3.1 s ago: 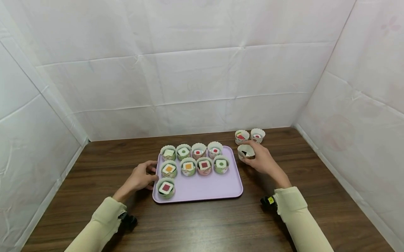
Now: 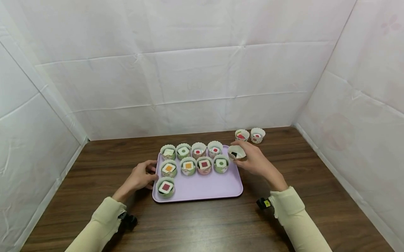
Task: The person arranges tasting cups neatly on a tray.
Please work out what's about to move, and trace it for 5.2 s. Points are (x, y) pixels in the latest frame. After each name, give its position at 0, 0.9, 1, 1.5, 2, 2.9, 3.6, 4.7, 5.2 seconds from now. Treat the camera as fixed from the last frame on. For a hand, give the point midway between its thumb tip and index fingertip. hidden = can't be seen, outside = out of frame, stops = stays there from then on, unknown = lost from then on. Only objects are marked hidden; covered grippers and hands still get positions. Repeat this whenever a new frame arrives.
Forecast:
paper cup with black-and-white rice ball: (237, 153) (235, 153) (235, 153) (233, 152) (232, 153) (227, 155) (223, 158) (219, 160) (218, 160)
right hand: (233, 152) (232, 152) (232, 151) (230, 152) (229, 152) (224, 154) (220, 157) (216, 158) (215, 159)

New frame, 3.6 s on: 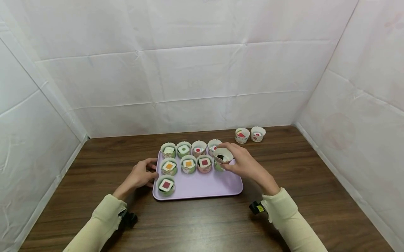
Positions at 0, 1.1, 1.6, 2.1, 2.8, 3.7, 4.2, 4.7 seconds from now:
paper cup with black-and-white rice ball: (223, 156) (219, 158) (218, 159) (217, 160) (214, 162) (210, 164) (207, 166) (205, 167)
right hand: (221, 155) (216, 157) (215, 158) (214, 158) (211, 161) (207, 164) (205, 166) (203, 167)

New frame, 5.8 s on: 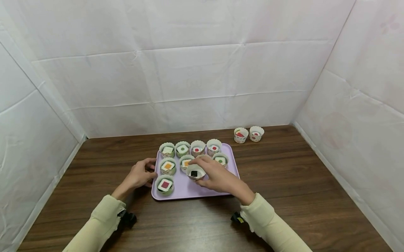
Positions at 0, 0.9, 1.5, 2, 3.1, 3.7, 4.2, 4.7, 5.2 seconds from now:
paper cup with black-and-white rice ball: (196, 172) (192, 178) (189, 181) stops
right hand: (195, 172) (190, 176) (188, 179) (188, 179) (187, 179) (187, 181) (189, 179) (192, 176) (197, 173)

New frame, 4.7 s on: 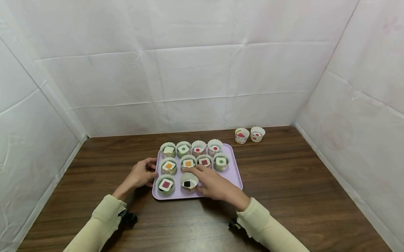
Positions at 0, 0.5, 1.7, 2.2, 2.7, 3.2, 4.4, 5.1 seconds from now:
right hand: (192, 176) (198, 173) (221, 157) (233, 149) (245, 139) (255, 133) stops

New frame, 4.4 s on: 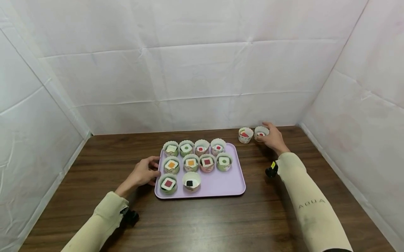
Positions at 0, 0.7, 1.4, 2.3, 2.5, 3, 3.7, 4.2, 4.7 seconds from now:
paper cup with red-dot sushi roll: (261, 134) (261, 134) (263, 135) (264, 138) (264, 140) (264, 144) (264, 147) (263, 148) (261, 150)
right hand: (259, 130) (259, 130) (261, 131) (260, 135) (261, 137) (261, 140) (261, 144) (259, 145) (258, 146)

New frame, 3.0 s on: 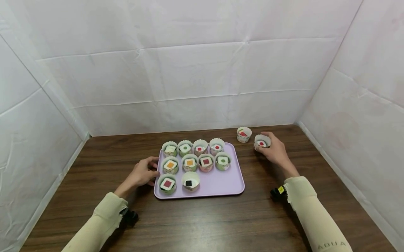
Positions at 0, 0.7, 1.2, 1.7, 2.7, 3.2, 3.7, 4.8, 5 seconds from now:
paper cup with red-dot sushi roll: (262, 143) (262, 146) (261, 147) (260, 149) (251, 152) (246, 154) (244, 156) (238, 158) (235, 159)
right hand: (259, 139) (259, 143) (258, 144) (256, 146) (248, 149) (243, 152) (240, 153) (234, 155) (232, 157)

